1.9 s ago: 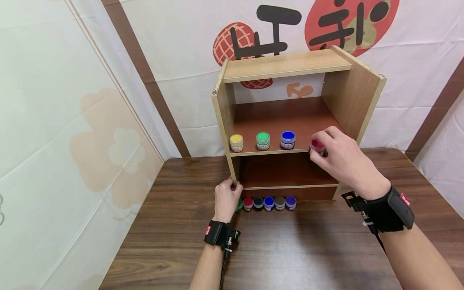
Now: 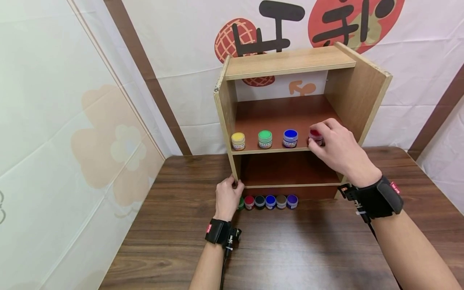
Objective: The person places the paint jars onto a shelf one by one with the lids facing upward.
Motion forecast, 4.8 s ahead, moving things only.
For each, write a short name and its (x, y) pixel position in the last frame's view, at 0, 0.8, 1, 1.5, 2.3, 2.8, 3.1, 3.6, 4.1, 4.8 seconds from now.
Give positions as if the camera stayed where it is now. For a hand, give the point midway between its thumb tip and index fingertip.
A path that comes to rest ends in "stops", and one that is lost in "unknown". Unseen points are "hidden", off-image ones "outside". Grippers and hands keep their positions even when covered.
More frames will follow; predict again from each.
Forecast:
right hand: (301, 136) (291, 161) (289, 169) (285, 189) (280, 203) (282, 205) stops

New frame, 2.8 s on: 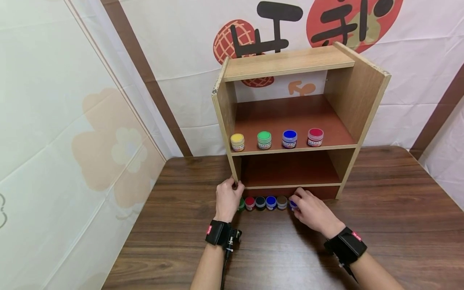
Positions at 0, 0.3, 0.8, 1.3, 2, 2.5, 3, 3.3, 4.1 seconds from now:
purple-lidded paint jar: (294, 205) (297, 206) (297, 206) (297, 207) (297, 206) (298, 204) (304, 193) (309, 187) (328, 164)
right hand: (282, 206) (285, 208) (285, 207) (285, 207) (285, 206) (286, 203) (292, 192) (297, 186) (314, 162)

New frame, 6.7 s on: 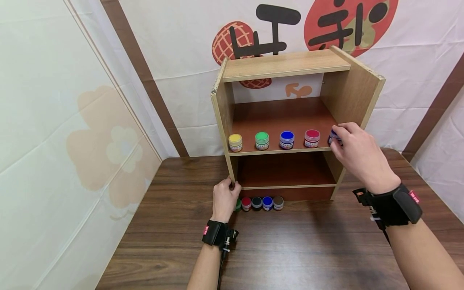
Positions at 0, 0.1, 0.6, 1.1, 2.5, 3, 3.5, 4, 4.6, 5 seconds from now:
left hand: (227, 185) (227, 185) (227, 184) (227, 185) (225, 185) (225, 206) (229, 208) stops
right hand: (323, 135) (323, 135) (324, 135) (324, 134) (327, 169) stops

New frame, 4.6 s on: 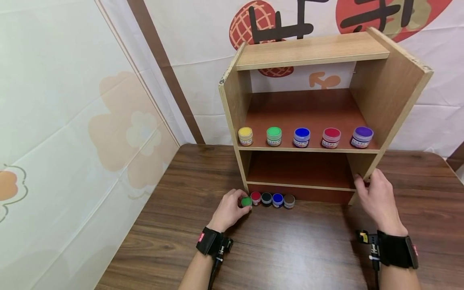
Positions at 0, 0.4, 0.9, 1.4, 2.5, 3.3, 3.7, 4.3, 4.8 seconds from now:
dark green-lidded paint jar: (246, 203) (245, 202) (249, 193) (256, 180) (255, 176) hidden hidden (254, 175) (251, 173)
left hand: (239, 203) (239, 201) (243, 192) (249, 178) (249, 176) (246, 176) (247, 176) (247, 176) (243, 188)

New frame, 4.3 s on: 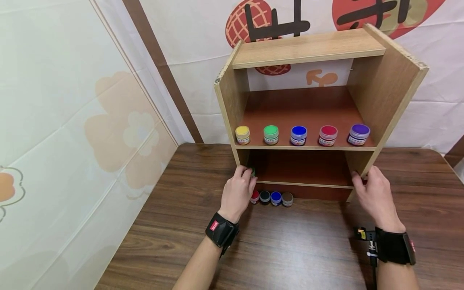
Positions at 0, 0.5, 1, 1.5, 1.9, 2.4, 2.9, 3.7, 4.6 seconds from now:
red-lidded paint jar: (254, 197) (254, 197) (255, 196) (255, 198) (254, 200) (255, 200) (255, 201) (254, 201) (263, 191)
left hand: (244, 175) (241, 187) (246, 196) (248, 196) (248, 200) (248, 201) (248, 200) (247, 201) (257, 190)

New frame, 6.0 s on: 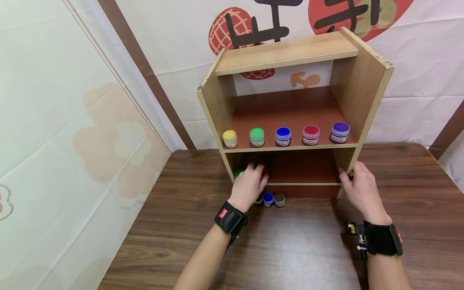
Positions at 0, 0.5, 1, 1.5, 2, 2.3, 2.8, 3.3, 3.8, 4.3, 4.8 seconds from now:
black-lidded paint jar: (258, 201) (258, 201) (258, 201) (258, 201) (258, 201) (258, 201) (258, 201) (255, 206) stops
left hand: (255, 173) (257, 172) (256, 172) (256, 172) (251, 179) (247, 195) (249, 199) (246, 207) stops

